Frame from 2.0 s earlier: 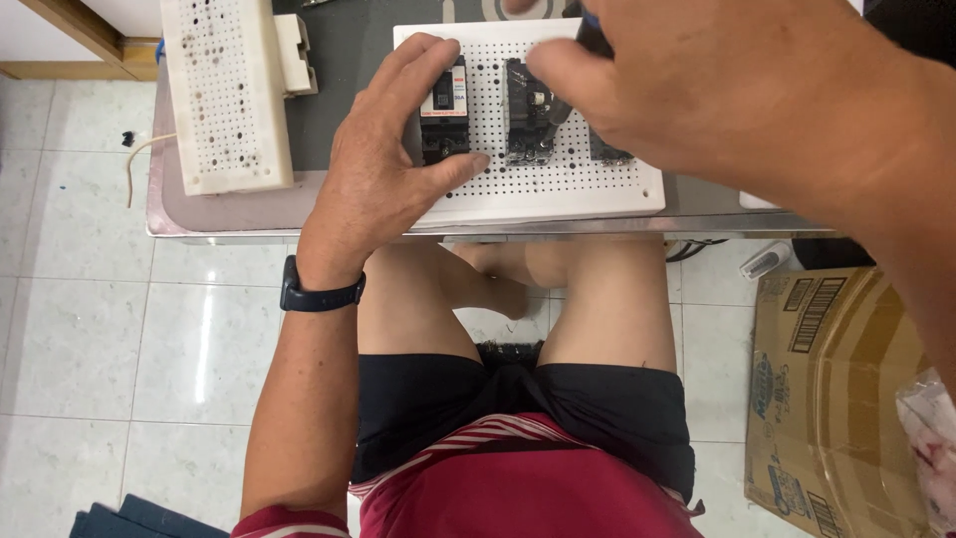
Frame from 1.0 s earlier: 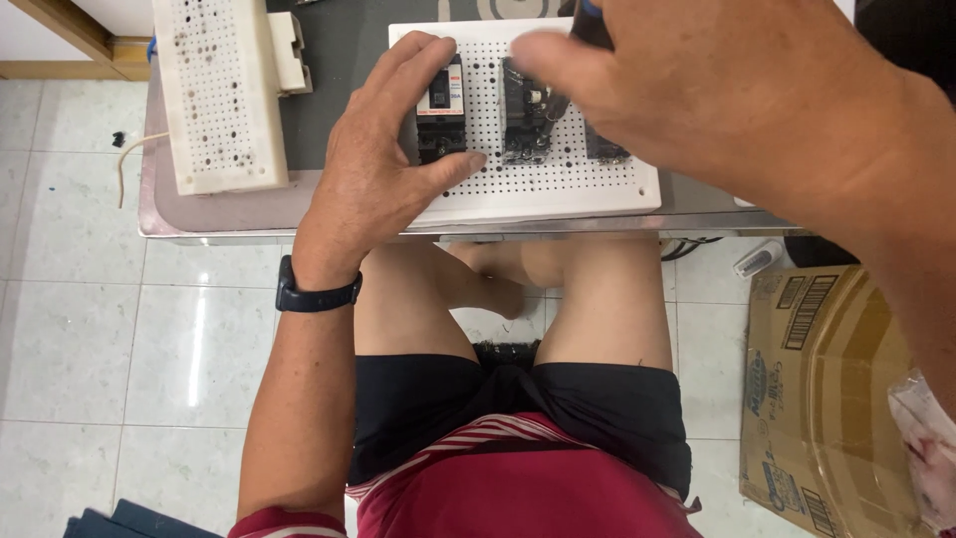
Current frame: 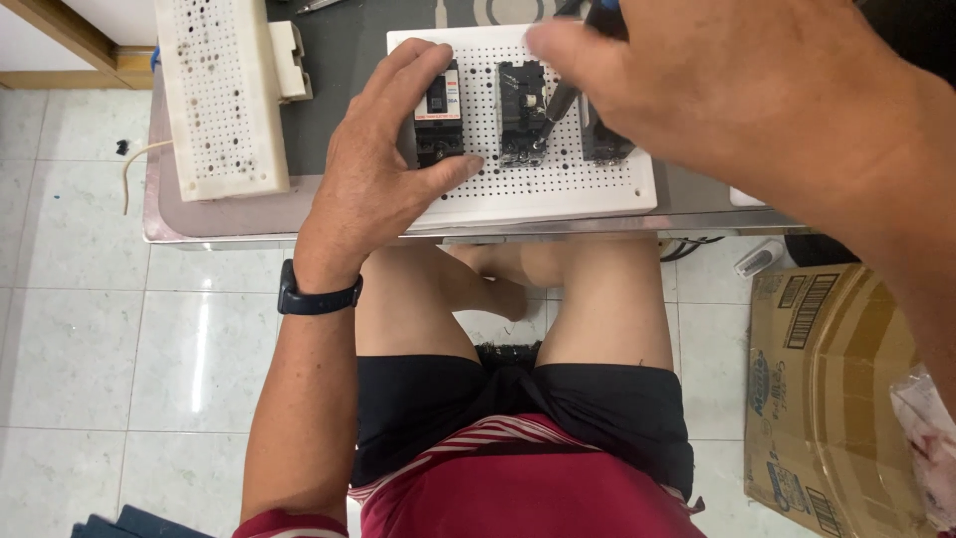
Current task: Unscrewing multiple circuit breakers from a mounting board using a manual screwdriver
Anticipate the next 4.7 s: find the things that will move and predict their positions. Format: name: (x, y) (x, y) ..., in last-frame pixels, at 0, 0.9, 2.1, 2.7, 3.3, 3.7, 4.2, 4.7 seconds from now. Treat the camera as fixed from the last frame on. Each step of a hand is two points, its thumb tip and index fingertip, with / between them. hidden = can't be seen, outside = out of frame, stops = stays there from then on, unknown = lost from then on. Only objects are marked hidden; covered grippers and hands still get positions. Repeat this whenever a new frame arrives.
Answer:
blue and black screwdriver: (578, 67) (565, 49) (636, 51) (614, 70) (611, 75) stops
right hand: (596, 45)/(642, 51) (568, 79)/(531, 37) (643, 19)/(650, 15) (622, 48)/(617, 48) (621, 48)/(600, 32) (615, 58)/(557, 8) (620, 45)/(561, 9) (615, 69)/(548, 14)

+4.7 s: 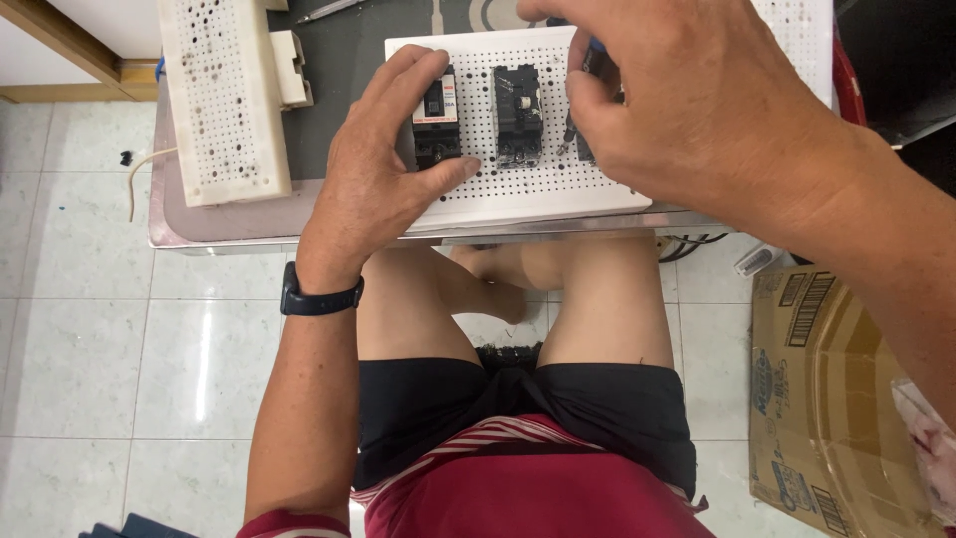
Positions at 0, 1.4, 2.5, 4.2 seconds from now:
blue and black screwdriver: (589, 78) (571, 86) (596, 90) (581, 86)
right hand: (596, 69)/(530, 18) (573, 84)/(504, 50) (594, 83)/(556, 58) (581, 63)/(538, 22)

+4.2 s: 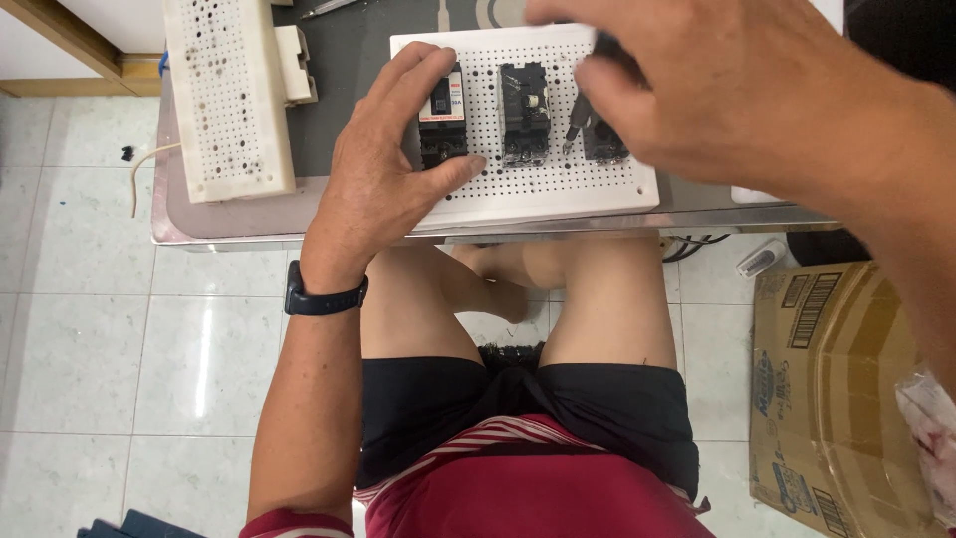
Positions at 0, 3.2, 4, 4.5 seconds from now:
blue and black screwdriver: (593, 84) (566, 93) (556, 54) (541, 57)
right hand: (594, 61)/(550, 18) (530, 30)/(529, 12) (524, 20)/outside (531, 14)/(492, 4)

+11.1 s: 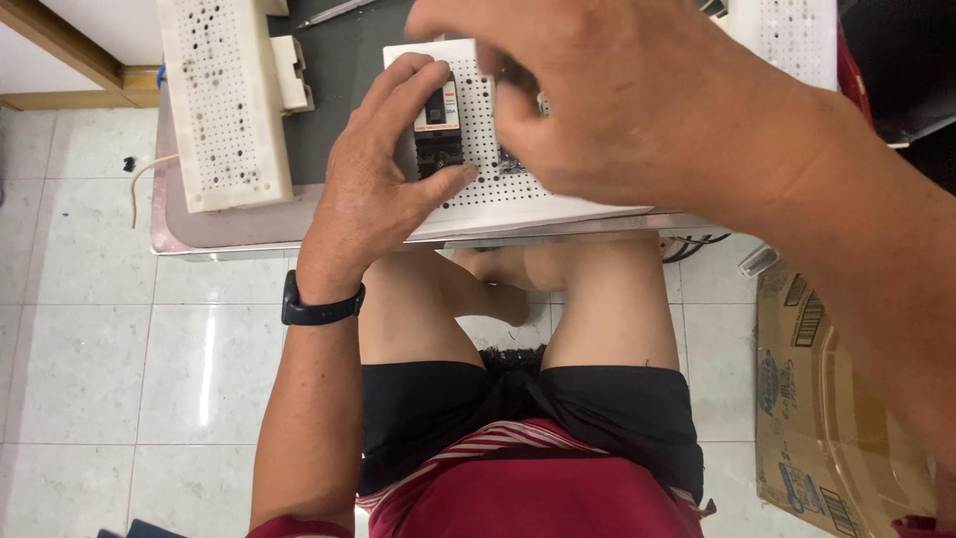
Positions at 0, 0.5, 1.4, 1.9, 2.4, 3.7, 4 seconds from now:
right hand: (519, 63)/(442, 35) (503, 50)/(446, 39) (489, 106)/(420, 55) (485, 67)/(459, 47) (507, 49)/(437, 27) (527, 93)/(409, 78) (485, 98)/(413, 79)

